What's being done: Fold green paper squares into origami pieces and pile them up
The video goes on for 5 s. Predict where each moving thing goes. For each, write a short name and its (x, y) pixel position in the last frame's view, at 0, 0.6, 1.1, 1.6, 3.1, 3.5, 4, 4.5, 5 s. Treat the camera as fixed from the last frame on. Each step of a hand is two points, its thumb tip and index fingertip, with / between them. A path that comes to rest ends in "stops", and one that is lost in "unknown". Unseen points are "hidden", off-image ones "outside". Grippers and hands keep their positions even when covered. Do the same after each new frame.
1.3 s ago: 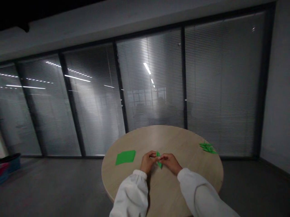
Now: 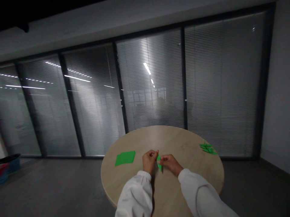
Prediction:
left hand: (158, 150)/(157, 157) (157, 150)/(157, 158) (155, 149)/(155, 157) (153, 148)/(153, 157) (159, 159)/(157, 160) stops
right hand: (157, 162)/(160, 165) (157, 162)/(159, 166) (157, 165)/(159, 169) (158, 165)/(157, 167) (160, 165)/(158, 162) (160, 159)/(159, 161) (160, 160)/(160, 160) (160, 160)/(160, 161) (160, 157)/(161, 158)

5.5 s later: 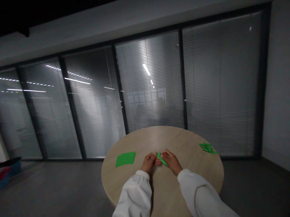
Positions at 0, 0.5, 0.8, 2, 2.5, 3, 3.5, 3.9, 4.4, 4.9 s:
left hand: (158, 154)/(157, 157) (160, 155)/(156, 158) (160, 156)/(157, 158) (157, 153)/(156, 148) (157, 153)/(157, 153) (158, 154)/(158, 154) (157, 152)/(156, 153) (160, 156)/(156, 151) (158, 154)/(157, 156) (161, 157)/(159, 155)
right hand: (161, 156)/(161, 156) (160, 155)/(160, 155) (160, 156)/(161, 158) (159, 156)/(160, 159) (159, 157)/(159, 159) (160, 156)/(160, 159) (161, 156)/(161, 160) (161, 157)/(161, 161) (160, 158)/(160, 162) (161, 158)/(161, 164)

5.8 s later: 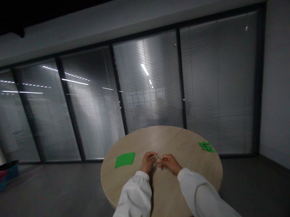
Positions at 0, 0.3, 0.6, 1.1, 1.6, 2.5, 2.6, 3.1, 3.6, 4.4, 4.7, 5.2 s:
left hand: (159, 157)/(157, 155) (159, 154)/(161, 158) (160, 155)/(161, 160) (158, 154)/(159, 158) (157, 153)/(158, 155) (159, 157)/(158, 158) (160, 157)/(159, 158) (161, 158)/(159, 156) (161, 158)/(157, 159) (160, 158)/(158, 159) (160, 157)/(158, 160) (160, 158)/(158, 156)

